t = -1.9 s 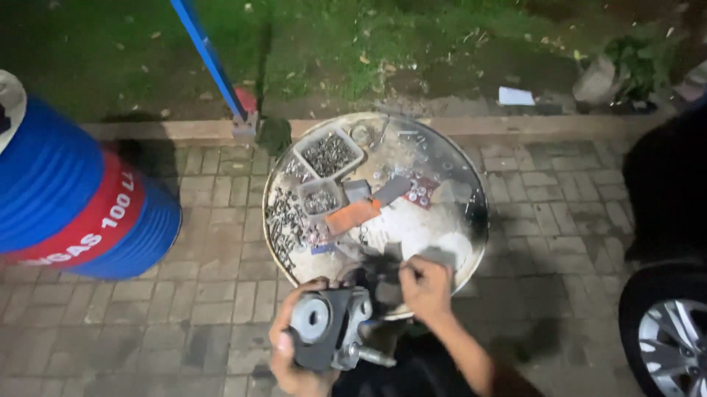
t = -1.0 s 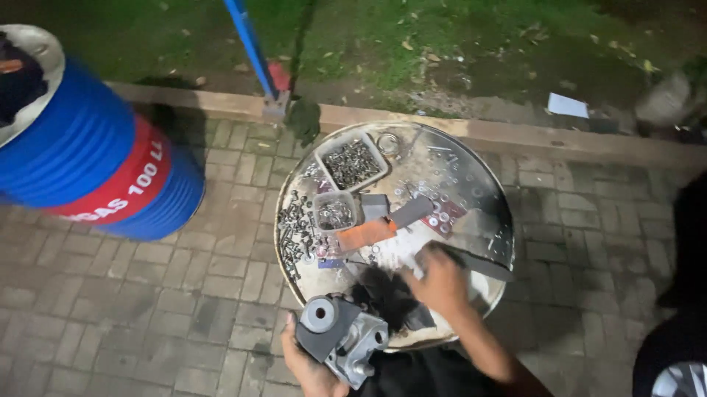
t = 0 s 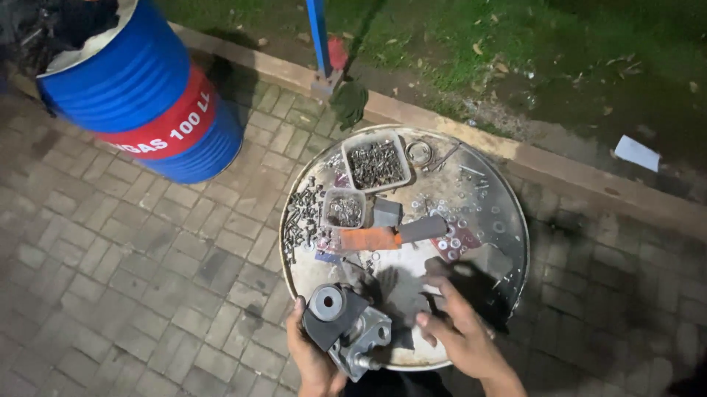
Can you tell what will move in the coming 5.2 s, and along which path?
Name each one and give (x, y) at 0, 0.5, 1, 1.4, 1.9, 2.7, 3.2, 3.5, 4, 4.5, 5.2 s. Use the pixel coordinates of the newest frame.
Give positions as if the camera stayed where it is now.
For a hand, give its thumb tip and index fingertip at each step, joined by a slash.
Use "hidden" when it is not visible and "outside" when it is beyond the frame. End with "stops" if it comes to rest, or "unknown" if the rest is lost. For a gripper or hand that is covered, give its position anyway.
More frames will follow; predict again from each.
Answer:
metal engine mount with black rubber pad: (345, 328) (331, 322) (317, 312) (301, 306) (297, 282) (300, 266) (300, 264) (306, 265) (303, 267) stops
folded gray sandpaper: (432, 303) (373, 323) (334, 338) hidden hidden (320, 270) (323, 271) (328, 271) hidden hidden (315, 272)
left hand: (297, 302)/(334, 287) (286, 299)/(322, 282) (275, 285)/(319, 272) (259, 279)/(302, 265) (256, 256)/(293, 242) (258, 240)/(298, 228) (261, 236)/(302, 227) (267, 237)/(311, 228) (263, 237)/(306, 229) (263, 237)/(302, 229) (260, 234)/(295, 227)
right hand: (422, 318)/(420, 288) (371, 333)/(374, 296) (354, 352)/(343, 325) (339, 324)/(339, 306) (331, 318)/(329, 291) (343, 273)/(340, 256) (342, 272)/(338, 255) (350, 276)/(342, 258) (344, 273)/(339, 255) (333, 271)/(327, 253) (332, 278)/(326, 260)

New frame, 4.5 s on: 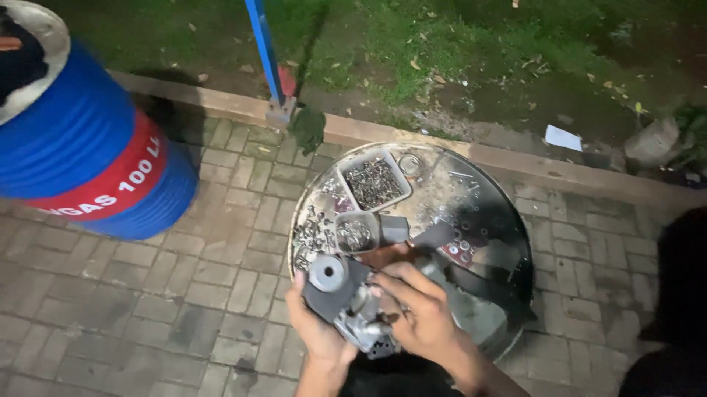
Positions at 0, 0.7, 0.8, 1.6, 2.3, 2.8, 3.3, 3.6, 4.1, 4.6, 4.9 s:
folded gray sandpaper: hidden (380, 300) hidden hidden (378, 298) (379, 291) (388, 297) (401, 290) (390, 295) (389, 293) (388, 300)
left hand: (296, 275)/(334, 259) (290, 273)/(326, 258) (298, 276)/(332, 259) (291, 273)/(325, 257) (289, 272)/(325, 256) (283, 273)/(318, 255) (292, 270)/(330, 256) (293, 273)/(328, 257) (297, 273)/(337, 257) stops
right hand: (384, 295)/(375, 278) (382, 303)/(374, 285) (381, 291)/(376, 276) (383, 293)/(371, 274) (391, 309)/(372, 286) (381, 288)/(375, 269) (376, 299)/(376, 282) (383, 295)/(386, 276) (377, 294)/(377, 281) (376, 291)/(376, 277) (376, 301)/(376, 287)

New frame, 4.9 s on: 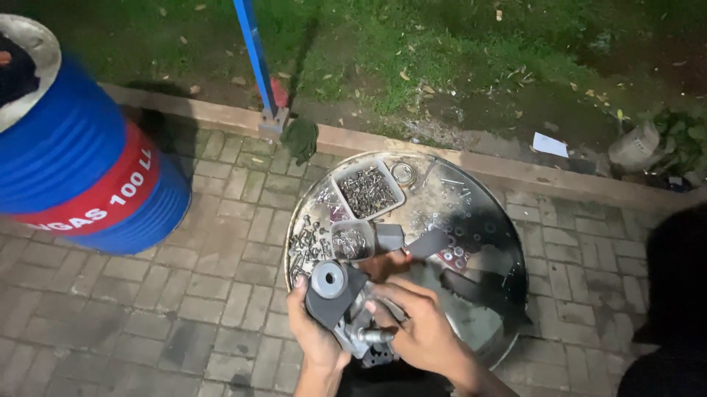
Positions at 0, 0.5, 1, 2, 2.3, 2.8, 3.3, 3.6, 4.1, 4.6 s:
metal engine mount with black rubber pad: (345, 305) (352, 306) (355, 306) (354, 306) (355, 309) (360, 313) (362, 312) (366, 313) (361, 315) (363, 318)
folded gray sandpaper: (384, 308) (396, 300) (397, 295) (396, 299) (397, 298) (394, 316) (387, 317) (391, 319) (387, 319) (386, 328)
left hand: (298, 281)/(338, 267) (306, 281)/(346, 269) (307, 281)/(344, 269) (308, 277)/(345, 269) (307, 282)/(343, 269) (326, 280)/(356, 268) (335, 284)/(362, 270) (353, 300)/(364, 272) (344, 303)/(356, 273) (346, 305)/(358, 274)
right hand: (373, 309)/(372, 294) (382, 299)/(382, 288) (385, 295)/(385, 290) (383, 299)/(384, 291) (383, 295)/(385, 287) (378, 322)/(376, 310) (375, 323)/(381, 316) (383, 312)/(383, 316) (384, 309)/(385, 318) (375, 315)/(378, 312)

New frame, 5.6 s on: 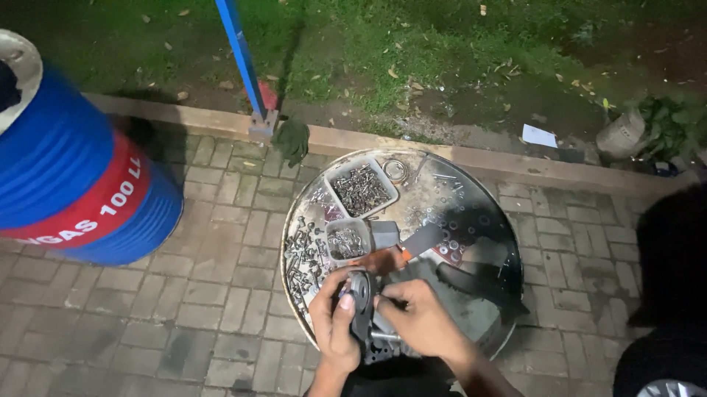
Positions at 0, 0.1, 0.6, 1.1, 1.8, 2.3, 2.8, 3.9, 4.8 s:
folded gray sandpaper: (387, 315) (387, 320) (391, 315) (420, 278) (383, 318) (382, 317) (377, 316) (389, 314) (389, 299)
left hand: (349, 299)/(358, 271) (347, 295)/(361, 269) (351, 295)/(362, 273) (318, 278)/(352, 270) (320, 275)/(361, 266) (319, 270)/(358, 263) (315, 269)/(356, 265) (331, 277)/(365, 267) (320, 284)/(347, 273)
right hand: (377, 305)/(380, 310) (379, 311)/(379, 303) (376, 306)/(378, 309) (419, 275)/(417, 278) (385, 320)/(378, 306) (375, 319)/(367, 307) (369, 319)/(366, 306) (382, 326)/(384, 322) (380, 304)/(376, 303)

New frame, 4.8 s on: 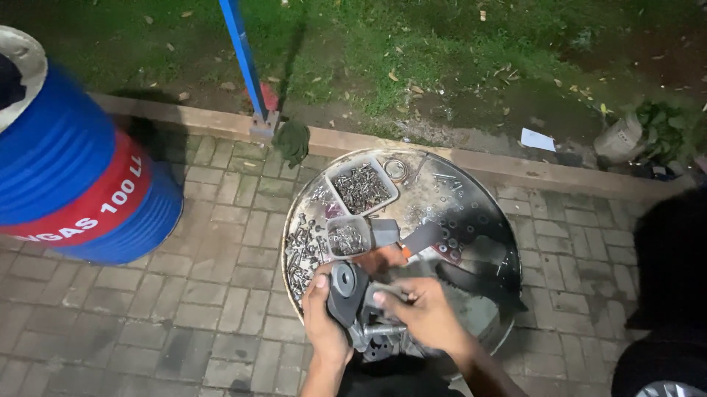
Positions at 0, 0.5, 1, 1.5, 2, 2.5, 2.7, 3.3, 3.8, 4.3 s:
metal engine mount with black rubber pad: (356, 305) (351, 306) (349, 304) (353, 305) (352, 302) (361, 304) (365, 314) (372, 314) (382, 317) (370, 311)
folded gray sandpaper: (387, 294) (389, 290) (385, 295) (384, 298) (393, 300) (411, 281) (435, 276) (394, 340) (401, 317) (393, 353)
left hand: (319, 278)/(346, 267) (314, 281)/(343, 269) (312, 278)/(343, 268) (319, 277)/(346, 265) (311, 272)/(341, 262) (335, 270)/(349, 262) (351, 275)/(354, 267) (360, 278)/(373, 272) (367, 276)/(389, 267) (352, 268)/(373, 262)
right hand: (378, 299)/(374, 298) (380, 294)/(376, 293) (378, 300)/(370, 296) (376, 304)/(369, 302) (384, 305)/(380, 300) (410, 292)/(408, 280) (433, 280)/(436, 260) (380, 348)/(382, 338) (390, 324)/(387, 315) (383, 360)/(387, 352)

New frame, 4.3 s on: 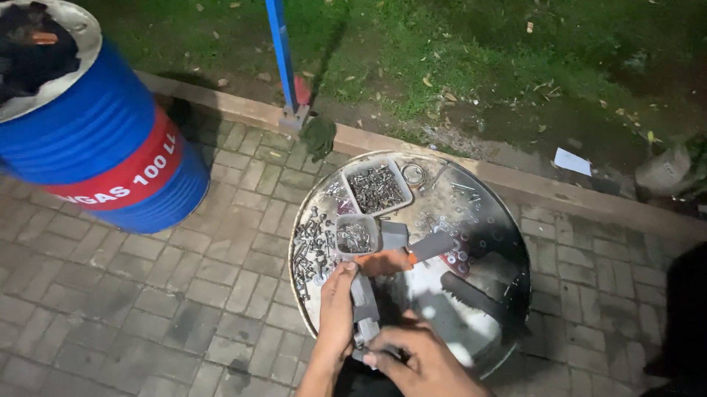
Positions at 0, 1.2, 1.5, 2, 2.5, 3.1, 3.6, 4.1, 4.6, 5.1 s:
metal engine mount with black rubber pad: (365, 309) (367, 317) (370, 317) (366, 316) (367, 319) (373, 318) (369, 314) (365, 309) (348, 306) (332, 308)
folded gray sandpaper: (381, 354) (394, 336) (397, 332) (396, 331) (395, 329) (394, 327) (402, 317) (410, 308) (384, 325) (431, 330)
left hand: (353, 263)/(374, 261) (359, 266)/(388, 263) (362, 269)/(386, 272) (360, 266)/(389, 258) (364, 271)/(385, 273) (367, 275)/(391, 279) (363, 268)/(387, 263) (349, 259)/(370, 260) (313, 276)/(327, 274) (305, 293)/(315, 301)
right hand: (370, 359)/(375, 352) (393, 342)/(390, 337) (400, 337)/(392, 329) (401, 336)/(394, 329) (387, 353)/(376, 346) (394, 330)/(386, 325) (380, 352)/(380, 353) (400, 310)/(401, 306) (382, 328)/(381, 316) (425, 330)/(425, 327)

